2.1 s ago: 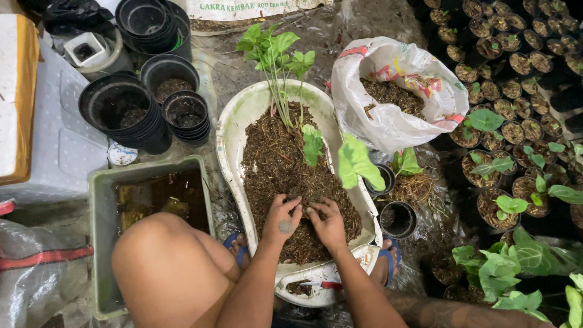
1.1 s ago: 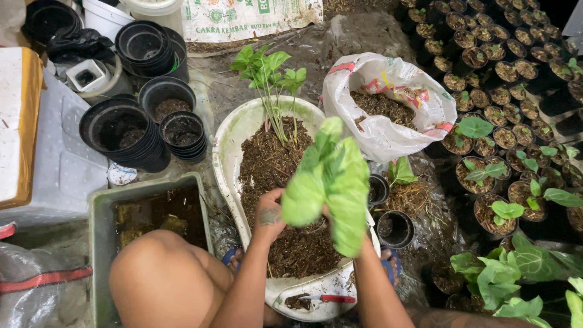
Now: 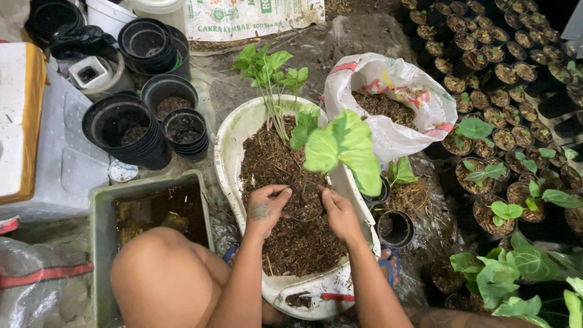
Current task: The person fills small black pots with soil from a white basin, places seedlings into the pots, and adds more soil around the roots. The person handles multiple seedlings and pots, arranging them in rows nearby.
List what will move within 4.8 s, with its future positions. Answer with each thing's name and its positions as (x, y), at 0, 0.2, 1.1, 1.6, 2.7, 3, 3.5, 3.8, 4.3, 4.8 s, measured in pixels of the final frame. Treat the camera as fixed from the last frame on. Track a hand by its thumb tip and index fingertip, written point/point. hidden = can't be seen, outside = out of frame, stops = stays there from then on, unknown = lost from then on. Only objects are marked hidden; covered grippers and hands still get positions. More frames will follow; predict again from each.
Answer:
small black pot with leafy seedling: (303, 200) (306, 206) (309, 219) (311, 205) (310, 196) (312, 195) (312, 204) (314, 208) (314, 215) (315, 193)
left hand: (290, 190)/(290, 187) (294, 194)/(294, 191) (306, 202)/(304, 200) (307, 200)/(298, 194) (304, 205)/(295, 187) (293, 192)/(292, 187) (306, 197)/(300, 195) (306, 195)/(300, 191) (308, 196)/(303, 192) (300, 194)/(298, 185)
right hand: (324, 193)/(318, 192) (321, 192)/(325, 185) (330, 208)/(333, 195) (317, 196)/(317, 197) (317, 210)/(328, 184) (330, 188)/(325, 186) (321, 199)/(326, 192) (324, 197)/(320, 192) (328, 194)/(330, 191) (346, 178)/(331, 189)

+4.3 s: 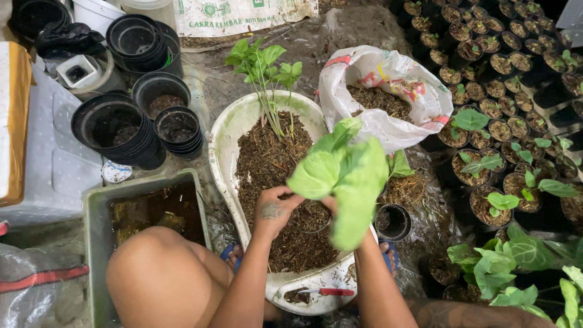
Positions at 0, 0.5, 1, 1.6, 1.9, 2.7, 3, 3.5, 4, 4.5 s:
small black pot with leafy seedling: (311, 211) (311, 189) (308, 181) (311, 203) (311, 214) (305, 181) (311, 154) outside (408, 260) (414, 281)
left hand: (304, 192)/(299, 189) (296, 191)/(293, 182) (291, 186)/(287, 174) (296, 183)/(297, 185) (298, 197)/(299, 193) (287, 174)/(288, 179) (285, 149)/(287, 165) (313, 162)/(303, 164) (299, 184)/(289, 184) (295, 190)/(287, 190)
right hand: (324, 190)/(327, 187) (341, 173)/(328, 184) (341, 174)/(327, 178) (328, 192)/(331, 176) (331, 193)/(336, 176) (331, 183)/(327, 189) (348, 167)/(345, 176) outside (411, 270)/(403, 272) (413, 288)/(405, 289)

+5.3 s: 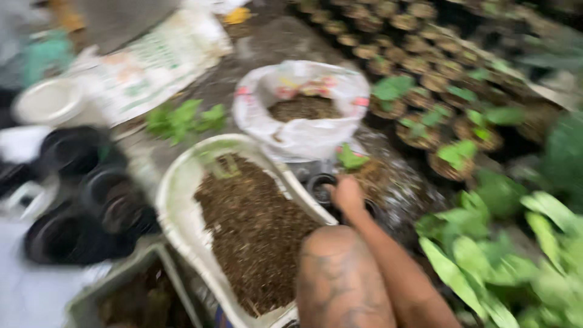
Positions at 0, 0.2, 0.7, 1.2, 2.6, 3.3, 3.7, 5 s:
small black plastic pot: (323, 190) (327, 191) (311, 188) (170, 191) (86, 182) (100, 175) (101, 176) (199, 218)
left hand: (98, 269)/(101, 264) outside (110, 239)/(119, 227) (158, 203)/(161, 186) (91, 200)/(87, 189) (106, 193)/(103, 182) (102, 193)/(100, 182) (192, 224)/(184, 215)
right hand: (328, 187)/(338, 179) (337, 187)/(344, 180) (321, 180)/(329, 175) (194, 171)/(206, 166) (253, 224)/(257, 217) (217, 222)/(224, 210) (261, 247)/(257, 236) (250, 292)/(248, 256)

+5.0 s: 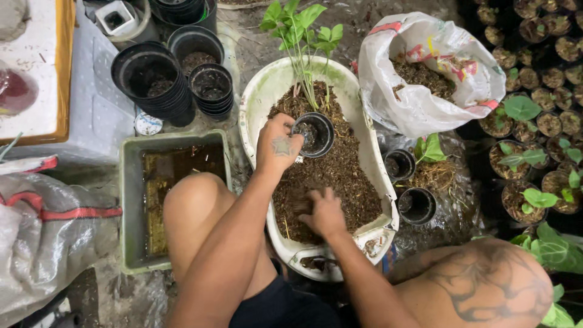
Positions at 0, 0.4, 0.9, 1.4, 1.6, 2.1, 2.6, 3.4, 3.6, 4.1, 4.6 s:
small black plastic pot: (312, 135) (298, 146) (303, 154) (310, 174) (316, 187) (319, 194) (316, 193) (314, 197) stops
single-leaf seedling: (328, 62) (328, 62) (328, 62) (328, 62) (328, 62) (328, 62) (328, 62) (328, 62) (328, 62) (320, 67) (344, 50)
left hand: (297, 137)/(291, 126) (283, 147)/(277, 136) (290, 152)/(285, 141) (299, 172)/(296, 164) (304, 185)/(302, 177) (309, 190)/(306, 183) (306, 192)/(303, 184) (303, 191)/(297, 185) (294, 150)/(286, 132) (284, 102)/(274, 91) (288, 106)/(279, 96)
right hand: (300, 223)/(308, 192) (321, 218)/(320, 192) (338, 196)/(359, 188) (324, 220)/(322, 200) (343, 197)/(352, 183) (332, 205)/(323, 179) (330, 206)/(322, 189) (326, 192)/(329, 183) (323, 188)/(331, 182) (319, 108)/(327, 103) (343, 97)/(340, 97)

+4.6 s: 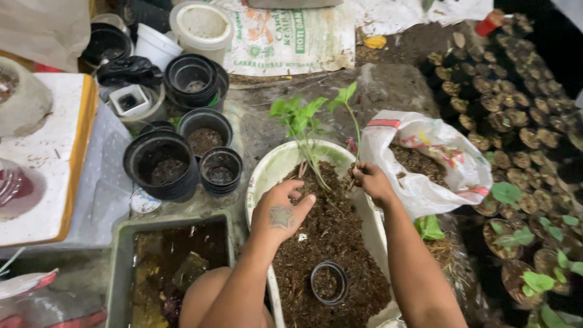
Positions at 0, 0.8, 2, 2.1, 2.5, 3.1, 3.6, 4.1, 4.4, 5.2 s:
single-leaf seedling: (356, 132) (422, 183) (349, 234) (348, 224) (298, 175) (299, 151) (334, 177) (349, 189) (347, 181) (353, 202)
seedling with several green leaves: (307, 146) (307, 146) (307, 146) (307, 146) (316, 153) (319, 157) (396, 156) (386, 177) (389, 186) (368, 193)
left hand: (311, 199)/(300, 184) (333, 225)/(329, 207) (330, 267)/(326, 259) (325, 259)/(319, 251) (303, 210)/(298, 206) (295, 193)/(292, 191) (319, 207)/(316, 200) (328, 221)/(326, 213) (322, 219)/(322, 211) (330, 236)/(330, 228)
right hand: (353, 170)/(349, 169) (386, 206)/(377, 202) (329, 275)/(327, 266) (328, 266)/(327, 256) (328, 198)/(332, 186) (333, 188)/(337, 182) (370, 209)/(370, 199) (353, 231)/(353, 220) (350, 232)/(352, 224) (333, 243)/(334, 229)

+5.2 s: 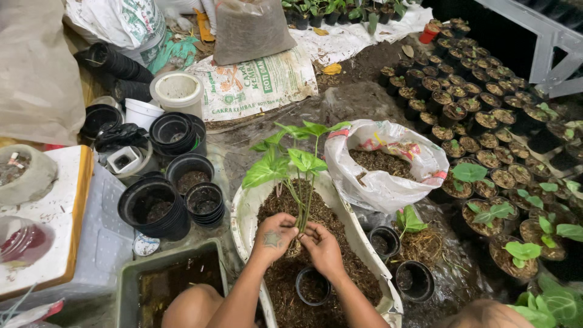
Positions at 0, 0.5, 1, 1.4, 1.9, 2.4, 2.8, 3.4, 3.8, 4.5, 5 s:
single-leaf seedling: (290, 190) (240, 169) (226, 165) (238, 163) (299, 176) (292, 212) (308, 205) (300, 210) (294, 217) (286, 203) (287, 203)
seedling with several green leaves: (308, 182) (294, 169) (268, 173) stops
seedling with broad pale green leaves: (246, 165) (246, 165) (277, 160) (299, 140) (344, 174) (361, 215) (359, 219) (357, 223) (343, 201) (327, 196) (317, 193)
left hand: (296, 230)/(295, 224) (256, 212)/(254, 205) (246, 207)/(247, 203) (253, 204)/(253, 200) (304, 216)/(303, 207) (318, 243)/(321, 233) (318, 246)/(320, 235) (319, 245)/(321, 235) (318, 241)/(317, 228) (315, 239)/(314, 231) (314, 245)/(311, 227)
right hand: (301, 237)/(301, 225) (295, 215)/(297, 207) (293, 199)/(300, 190) (307, 179)/(311, 175) (331, 222)/(333, 213) (326, 246)/(324, 239) (324, 247)/(324, 241) (324, 249)/(327, 242) (319, 247)/(320, 240) (319, 248)/(320, 239) (314, 252)/(317, 243)

